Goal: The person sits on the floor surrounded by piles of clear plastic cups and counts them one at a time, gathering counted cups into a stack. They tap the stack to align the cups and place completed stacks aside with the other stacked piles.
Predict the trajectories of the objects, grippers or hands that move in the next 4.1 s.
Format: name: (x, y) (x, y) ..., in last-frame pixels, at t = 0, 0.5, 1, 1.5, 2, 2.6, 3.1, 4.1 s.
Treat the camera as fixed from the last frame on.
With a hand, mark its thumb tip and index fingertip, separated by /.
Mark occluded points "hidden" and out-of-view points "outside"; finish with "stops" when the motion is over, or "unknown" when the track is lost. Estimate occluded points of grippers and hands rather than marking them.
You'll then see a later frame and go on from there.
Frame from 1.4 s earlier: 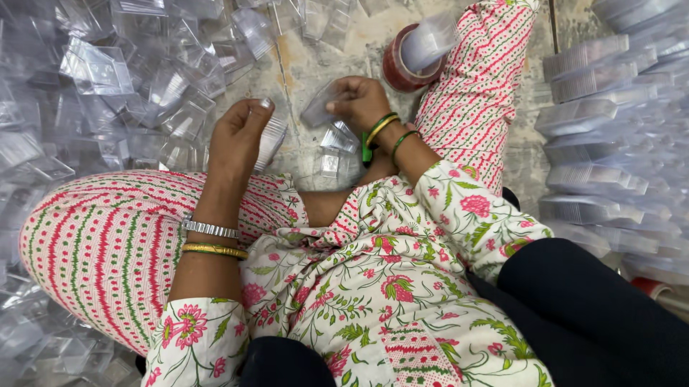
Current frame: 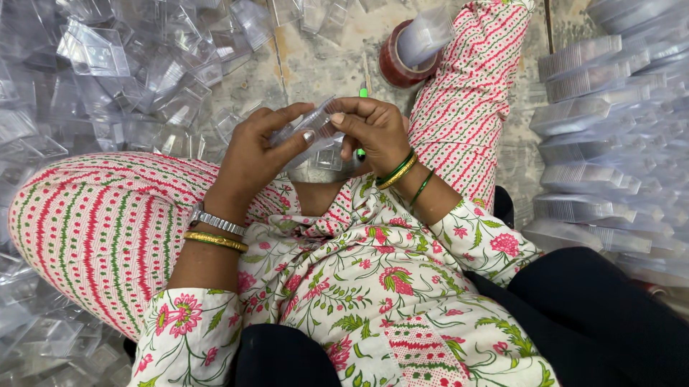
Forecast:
stack of clear plastic cups: (301, 131) (301, 147) (301, 147) (267, 126) (261, 129) (272, 145) (282, 165) (294, 151)
clear plastic cup: hidden hidden hidden (330, 133) (332, 130) (331, 97) (333, 93) hidden
left hand: (305, 142)/(309, 105) (307, 139)/(292, 117) (307, 139)/(312, 109) (269, 102)/(251, 74) (252, 93)/(248, 86) (270, 109)/(271, 104) (287, 134)/(301, 127) (297, 130)/(309, 110)
right hand: (339, 118)/(330, 109) (336, 121)/(322, 115) (338, 119)/(321, 116) (384, 75)/(378, 67) (340, 120)/(339, 108) (351, 103)/(347, 92) (362, 110)/(356, 102) (334, 146)/(329, 132)

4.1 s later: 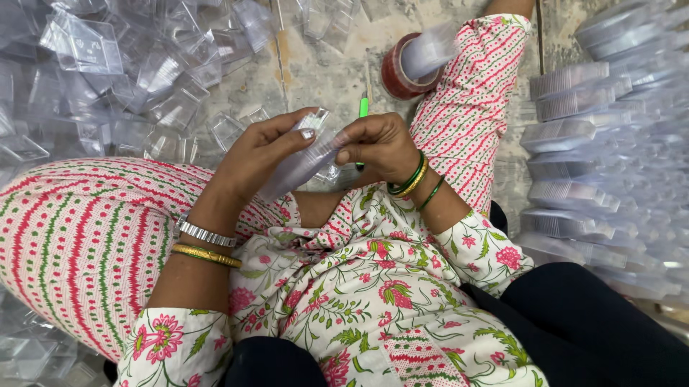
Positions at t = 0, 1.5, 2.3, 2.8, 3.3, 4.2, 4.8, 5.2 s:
stack of clear plastic cups: (301, 159) (303, 137) (277, 159) (288, 120) (276, 120) (268, 108) (279, 112) (223, 78)
left hand: (308, 138)/(319, 117) (292, 122)/(303, 108) (278, 108)/(294, 123) (268, 91)/(278, 82) (213, 65)/(280, 67) (244, 67)/(254, 51) (262, 61)/(263, 30) (183, 40)/(155, 8)
right hand: (342, 155)/(337, 140) (344, 138)/(326, 86) (453, 23)/(478, 13) (317, 99)/(319, 63) (319, 96)/(316, 63) (331, 88)/(315, 59) (329, 88)/(271, 28) (285, 67)/(265, 33)

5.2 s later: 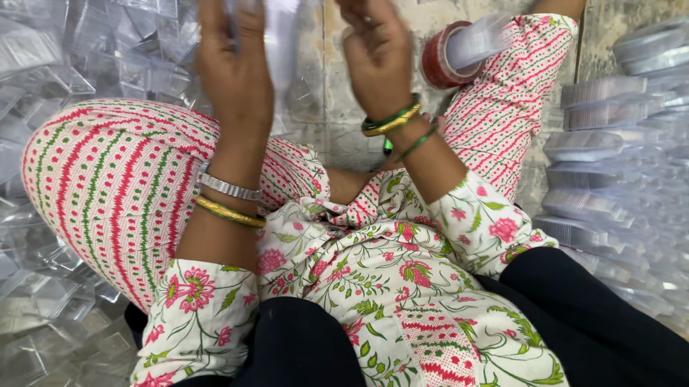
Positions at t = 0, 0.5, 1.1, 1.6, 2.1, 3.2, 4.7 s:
stack of clear plastic cups: (278, 45) (195, 23) (224, 32) (267, 62) (319, 135) (356, 141) (419, 85)
clear plastic cup: hidden hidden (311, 69) (333, 85) (359, 81) (365, 107) hidden
left hand: outside (137, 17)/outside (170, 8)/outside (228, 9)/outside (319, 95)/(319, 80) (351, 124)/(361, 87) (297, 67)/(329, 67)
right hand: (335, 44)/(324, 5) (347, 91)/(321, 72) (334, 83)/(321, 55) (340, 89)/(345, 70) (383, 85)/(381, 72) (386, 99)/(369, 96) (473, 77)/(367, 63)

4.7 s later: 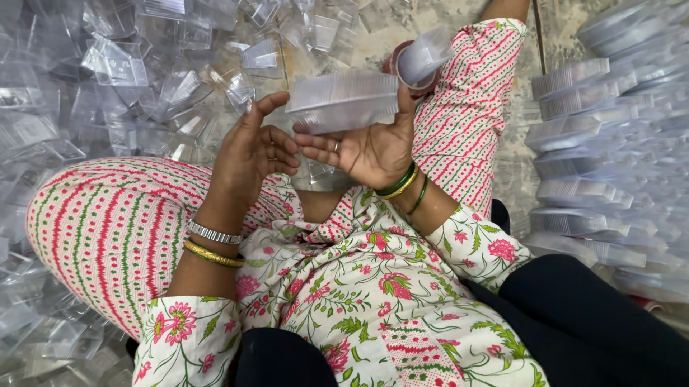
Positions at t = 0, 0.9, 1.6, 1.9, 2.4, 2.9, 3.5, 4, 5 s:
stack of clear plastic cups: (342, 102) (331, 117) (293, 152) (291, 155) (442, 56) (571, 127) (547, 138) stops
left hand: (249, 105)/(285, 100) (261, 110)/(293, 100) (249, 110)/(302, 113) (250, 111)/(303, 114) (208, 107)/(257, 105) (124, 90)/(165, 83) (182, 76)/(177, 70) (240, 85)/(243, 88) (285, 121)/(263, 84)
right hand: (408, 86)/(317, 91) (325, 178)/(365, 69) (302, 216)/(328, 107) (299, 227)/(322, 109) (433, 92)/(494, 58) (594, 135)/(568, 125) (261, 57)/(245, 16) (323, 89)/(320, 72) (325, 108)/(329, 99)

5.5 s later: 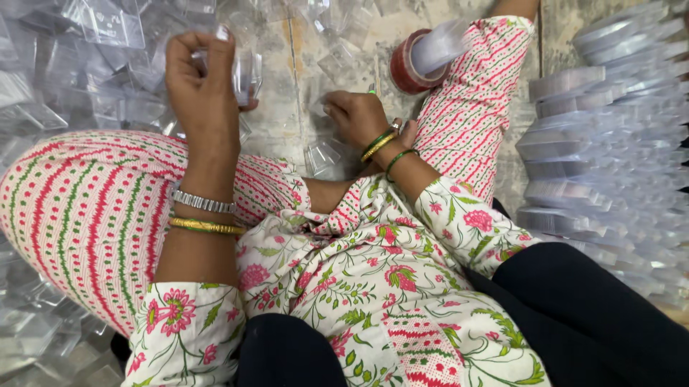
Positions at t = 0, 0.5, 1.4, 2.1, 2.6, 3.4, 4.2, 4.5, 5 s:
stack of clear plastic cups: (243, 77) (247, 82) (246, 87) (220, 61) (262, 71) (221, 76) (282, 103) (232, 70) (191, 66)
left hand: (222, 33)/(215, 44) (244, 44)/(231, 53) (243, 51)/(231, 62) (198, 29)/(194, 42) (275, 77)/(251, 46) (192, 18)/(195, 37) (291, 103)/(267, 84) (227, 46)/(210, 34) (148, 32)/(139, 21)
right hand: (327, 109)/(325, 99) (327, 109)/(321, 96) (352, 75)/(361, 31) (320, 113)/(325, 109) (294, 51)/(287, 67) (365, 62)/(365, 46) (319, 86)/(310, 76) (263, 45)/(253, 28) (238, 121)/(221, 89)

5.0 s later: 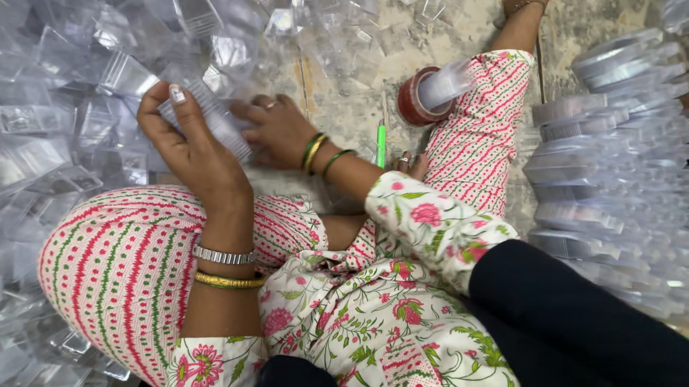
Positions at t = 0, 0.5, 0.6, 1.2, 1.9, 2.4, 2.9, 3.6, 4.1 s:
stack of clear plastic cups: (215, 120) (229, 123) (229, 125) (238, 125) (269, 147) (284, 144) (268, 134) (276, 137) (278, 138)
left hand: (177, 95)/(168, 83) (190, 92)/(194, 94) (190, 94)/(195, 99) (209, 88)/(208, 90) (267, 106)/(261, 112) (288, 116)/(275, 99) (263, 99)/(248, 89) (271, 105)/(257, 98) (280, 111)/(264, 105)
right hand: (254, 160)/(237, 130) (295, 70)/(283, 49) (292, 100)/(274, 74) (353, 107)/(350, 91) (336, 123)/(335, 113) (343, 118)/(335, 111) (345, 104)/(349, 78) (360, 135)/(346, 131) (350, 158)/(343, 145)

